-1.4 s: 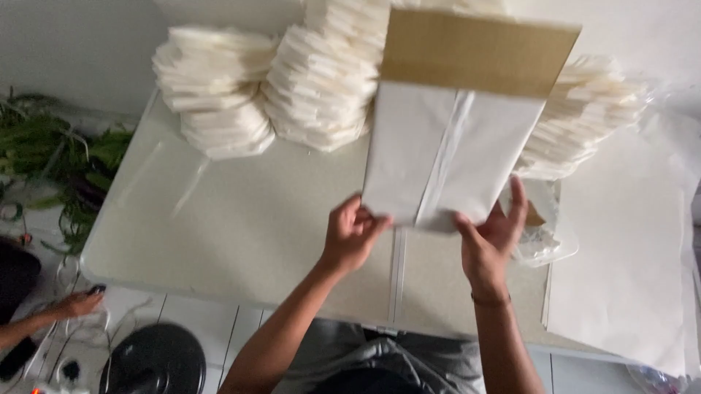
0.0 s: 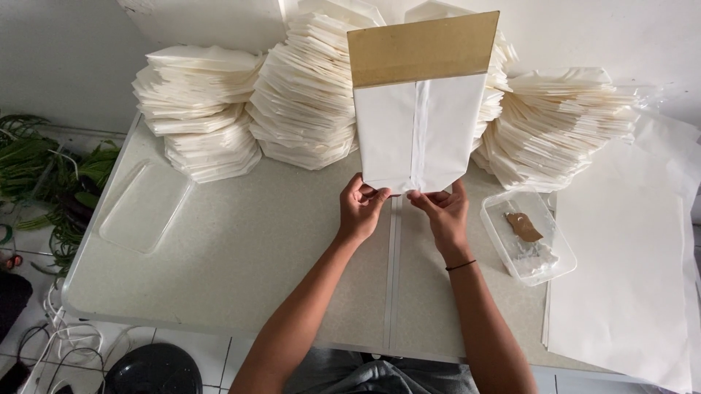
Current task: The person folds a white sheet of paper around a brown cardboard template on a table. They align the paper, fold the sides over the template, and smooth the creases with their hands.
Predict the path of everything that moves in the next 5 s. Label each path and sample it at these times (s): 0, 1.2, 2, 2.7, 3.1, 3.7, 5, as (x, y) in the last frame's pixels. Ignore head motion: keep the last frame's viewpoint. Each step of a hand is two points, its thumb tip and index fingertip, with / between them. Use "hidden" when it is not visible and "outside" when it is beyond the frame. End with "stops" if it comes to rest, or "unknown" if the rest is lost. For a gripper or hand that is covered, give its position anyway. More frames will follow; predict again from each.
white folded paper bag: (416, 135) (421, 138) (413, 148) (429, 162) (436, 172) (411, 148) (383, 172)
brown cardboard template: (421, 53) (438, 59) (426, 70) (478, 96) (489, 120) (436, 76) (356, 112)
left hand: (388, 189)/(379, 176) (389, 191)/(377, 174) (363, 177)/(361, 173) (398, 202)/(374, 157) (401, 209)/(388, 169) (388, 191)/(367, 161) (315, 154)/(318, 149)
right hand: (410, 192)/(440, 172) (435, 189)/(477, 162) (455, 184)/(500, 161) (478, 179)/(513, 167) (509, 177)/(548, 171) (424, 198)/(463, 156) (421, 207)/(457, 162)

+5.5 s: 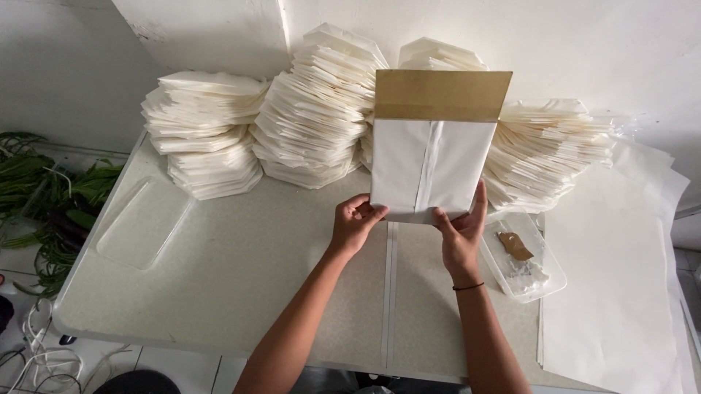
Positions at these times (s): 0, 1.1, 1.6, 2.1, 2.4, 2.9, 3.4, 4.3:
white folded paper bag: (428, 170) (406, 166) (387, 170) (395, 164) (400, 166) (390, 163) (403, 176) (401, 166)
brown cardboard template: (440, 97) (397, 95) (342, 125) (341, 126) (342, 128) (335, 121) (375, 121) (411, 92)
left hand: (386, 210)/(380, 202) (385, 206)/(376, 195) (357, 195)/(347, 184) (371, 198)/(355, 181) (397, 223)/(383, 197) (385, 216)/(372, 191) (385, 225)/(379, 201) (367, 196)/(355, 176)
right hand: (443, 211)/(485, 187) (412, 215)/(443, 185) (423, 209)/(443, 187) (398, 222)/(432, 185) (401, 221)/(429, 196) (425, 209)/(459, 182) (467, 197)/(498, 183) (438, 207)/(465, 182)

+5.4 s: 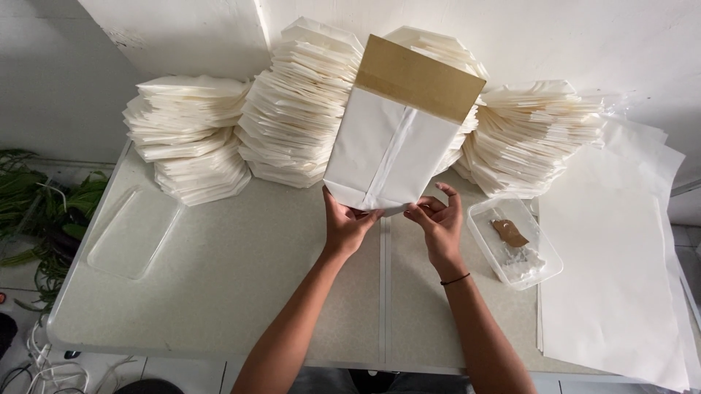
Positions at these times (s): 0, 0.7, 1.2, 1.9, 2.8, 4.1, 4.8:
white folded paper bag: (390, 153) (419, 174) (420, 169) (410, 151) (382, 150) (392, 179) (374, 154)
brown cardboard template: (418, 80) (477, 126) (479, 121) (435, 81) (341, 92) (340, 139) (322, 109)
left hand: (383, 210)/(345, 175) (387, 227)/(365, 183) (384, 223)/(365, 183) (367, 195)/(357, 182) (378, 203)/(365, 190) (358, 208)/(344, 195) (386, 217)/(374, 198)
right hand: (412, 206)/(438, 185) (487, 187)/(513, 182) (480, 188)/(506, 181) (413, 206)/(451, 176) (388, 220)/(431, 181) (447, 194)/(476, 179) (408, 207)/(434, 181)

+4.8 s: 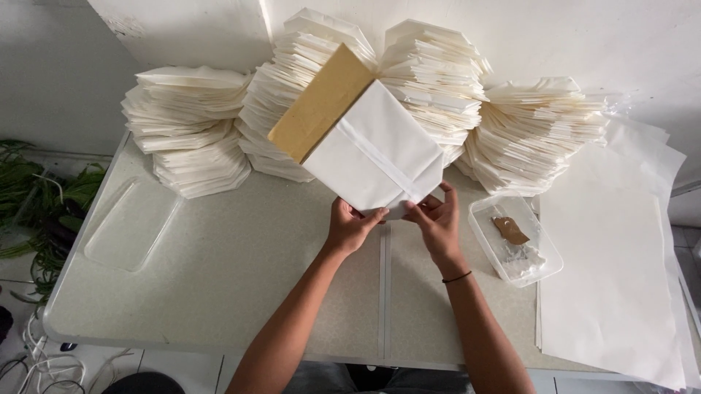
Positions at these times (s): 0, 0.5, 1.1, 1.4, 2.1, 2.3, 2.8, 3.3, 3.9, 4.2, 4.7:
white folded paper bag: (375, 150) (376, 149) (386, 159) (394, 167) (371, 148) (374, 152) (389, 163) (370, 146) (362, 144) (367, 146) (367, 146)
brown cardboard template: (323, 104) (325, 104) (344, 105) (363, 110) (315, 105) (324, 105) (352, 107) (315, 101) (299, 104) (305, 106) (312, 101)
left hand: (386, 213)/(374, 194) (387, 213)/(376, 191) (385, 226)/(376, 207) (384, 233)/(377, 216) (382, 217)/(370, 196) (387, 215)/(375, 191) (383, 228)/(378, 210) (379, 210)/(367, 193) (373, 213)/(362, 201) (380, 212)/(371, 200) (382, 207)/(367, 192)
right hand: (408, 203)/(434, 178) (422, 197)/(449, 176) (448, 189)/(469, 176) (460, 189)/(481, 178) (403, 203)/(427, 179) (423, 197)/(451, 174) (457, 187)/(478, 178) (408, 202)/(432, 176) (384, 216)/(412, 185) (379, 218)/(411, 185) (417, 199)/(446, 172)

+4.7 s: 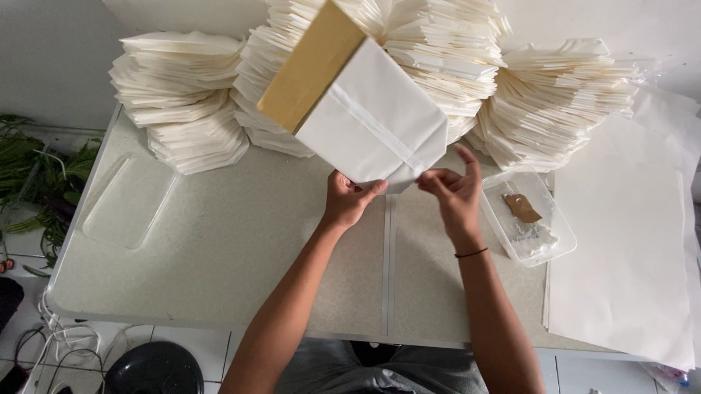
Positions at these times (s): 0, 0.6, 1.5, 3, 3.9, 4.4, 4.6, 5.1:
white folded paper bag: (373, 118) (381, 119) (382, 118) (408, 138) (418, 140) (451, 164) (457, 155) (574, 143)
brown cardboard template: (313, 68) (329, 65) (334, 63) (333, 123) (335, 128) (340, 139) (336, 135) (347, 154)
left hand: (389, 184)/(372, 168) (391, 187)/(378, 170) (388, 189)/(376, 171) (332, 149)/(324, 147) (333, 149)/(327, 152) (294, 145)/(293, 146) (292, 145)/(292, 147) (282, 147)/(280, 145)
right hand: (426, 176)/(458, 147) (424, 174)/(454, 147) (430, 170)/(459, 143) (464, 160)/(491, 145) (478, 159)/(519, 142) (563, 167)/(591, 164) (554, 169)/(544, 147) (613, 182)/(664, 190)

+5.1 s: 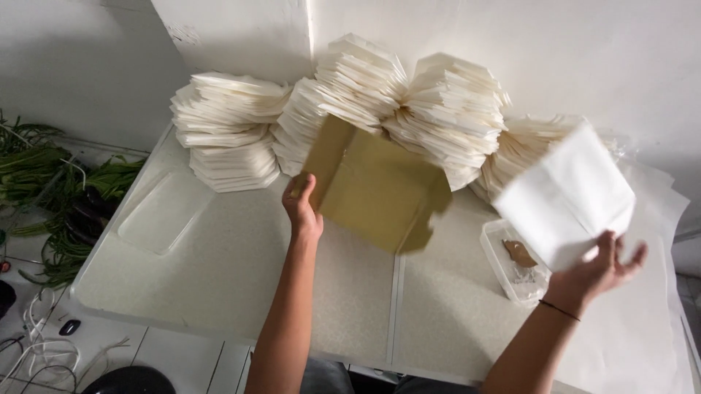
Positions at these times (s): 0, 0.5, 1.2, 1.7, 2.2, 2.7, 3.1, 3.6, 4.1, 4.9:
white folded paper bag: (567, 199) (519, 153) (278, 15) (228, 96) (237, 95) stops
brown cardboard template: (375, 184) (400, 282) (388, 287) (388, 287) (388, 287) (412, 287) (406, 292) (425, 302) stops
flat white paper sheet: (619, 306) (619, 306) (619, 306) (619, 306) (619, 306) (619, 306) (619, 306) (619, 306) (619, 306) (669, 319)
left hand: (313, 175)/(310, 174) (383, 216)/(372, 201) (385, 215)/(386, 208) (382, 219)/(382, 211) (377, 216)/(382, 203) (384, 223)/(388, 219) (385, 221)/(386, 219) (385, 207)/(381, 222) stops
right hand: (603, 234)/(648, 245) (587, 244)/(632, 212) (312, 29)/outside (251, 102)/(229, 62) (347, 231)/(351, 181) (422, 364)/(459, 320) (425, 367)/(450, 328) (615, 374)/(672, 377) outside outside

